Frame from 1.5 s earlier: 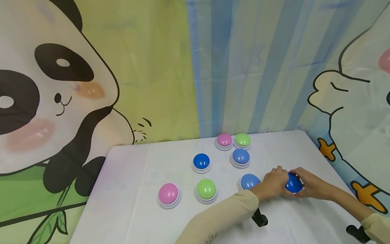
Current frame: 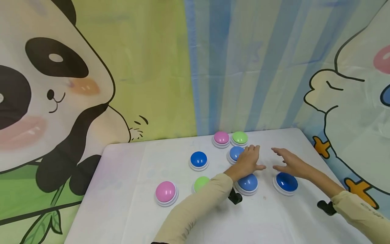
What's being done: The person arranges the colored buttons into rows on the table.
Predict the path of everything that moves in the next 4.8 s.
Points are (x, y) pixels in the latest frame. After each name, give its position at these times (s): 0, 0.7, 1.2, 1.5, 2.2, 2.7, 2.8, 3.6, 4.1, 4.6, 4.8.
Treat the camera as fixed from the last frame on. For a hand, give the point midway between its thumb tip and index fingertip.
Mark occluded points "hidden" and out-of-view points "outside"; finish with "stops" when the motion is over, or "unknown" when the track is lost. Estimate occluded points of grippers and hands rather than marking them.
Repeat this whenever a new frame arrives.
pink button: (221, 139) (222, 138) (221, 138) (221, 138) (217, 137) (217, 140) (218, 142) (217, 174) (211, 184) (194, 202) (186, 206)
left hand: (261, 158) (218, 140) (219, 140) (219, 140) (217, 140) (215, 142) (215, 144) (213, 177) (208, 187) (191, 205) (182, 211)
right hand: (272, 159) (223, 140) (220, 139) (221, 139) (217, 140) (217, 142) (217, 144) (217, 178) (213, 188) (197, 204) (188, 209)

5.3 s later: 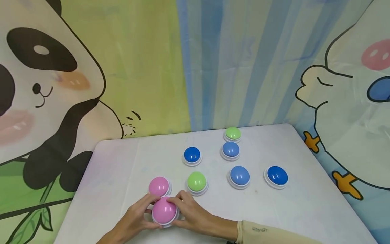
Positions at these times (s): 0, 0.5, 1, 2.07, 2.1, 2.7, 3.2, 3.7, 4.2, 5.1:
pink button: (165, 211) (153, 220) (152, 224) stops
left hand: (160, 213) (150, 225) (150, 227) (150, 226) (151, 225) (147, 223) (149, 198) (167, 168) (188, 156) (191, 154)
right hand: (166, 213) (154, 223) (152, 226) (154, 226) (155, 226) (163, 223) (176, 203) (181, 173) (191, 156) (192, 153)

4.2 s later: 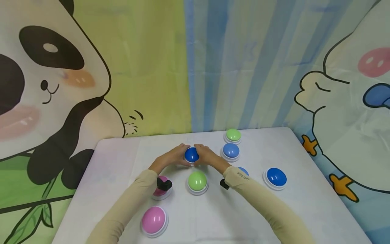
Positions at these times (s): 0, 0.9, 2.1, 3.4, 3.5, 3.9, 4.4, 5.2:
dark blue button: (191, 155) (194, 152) (199, 159) (198, 183) (198, 184) (198, 191) (198, 204) (196, 212)
left hand: (189, 156) (192, 154) (197, 161) (196, 185) (195, 187) (195, 193) (196, 207) (194, 216)
right hand: (192, 156) (193, 153) (197, 161) (196, 186) (196, 187) (196, 194) (196, 207) (194, 215)

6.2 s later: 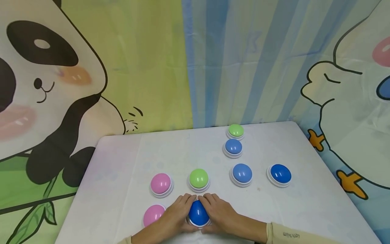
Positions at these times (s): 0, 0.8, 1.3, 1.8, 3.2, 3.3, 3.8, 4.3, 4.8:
left hand: (197, 213) (201, 180) (208, 149) (219, 132) (231, 132) (231, 132) (230, 128) stops
right hand: (197, 216) (207, 186) (223, 144) (235, 129) (238, 132) (238, 132) (236, 129) stops

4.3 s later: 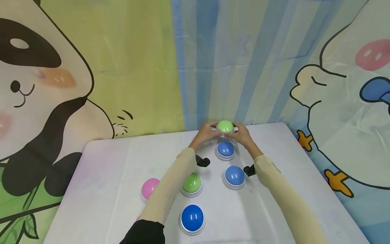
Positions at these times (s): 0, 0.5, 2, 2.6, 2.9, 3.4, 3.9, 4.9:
green button: (225, 127) (225, 128) (226, 140) (230, 150) (234, 159) (238, 174) (242, 186) (244, 203)
left hand: (220, 128) (220, 129) (222, 143) (224, 153) (228, 161) (234, 175) (239, 187) (241, 203)
right hand: (227, 129) (226, 130) (229, 142) (233, 153) (237, 162) (242, 178) (245, 191) (247, 210)

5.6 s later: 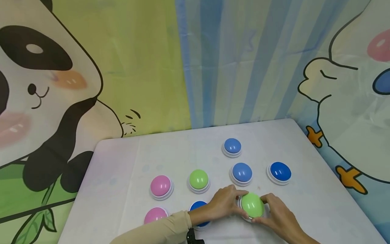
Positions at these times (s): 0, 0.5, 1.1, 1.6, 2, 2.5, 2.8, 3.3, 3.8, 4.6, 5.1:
left hand: (249, 208) (250, 212) (248, 212) (241, 201) (236, 184) (227, 148) stops
right hand: (254, 213) (254, 217) (253, 217) (251, 204) (247, 186) (237, 148) (233, 147) stops

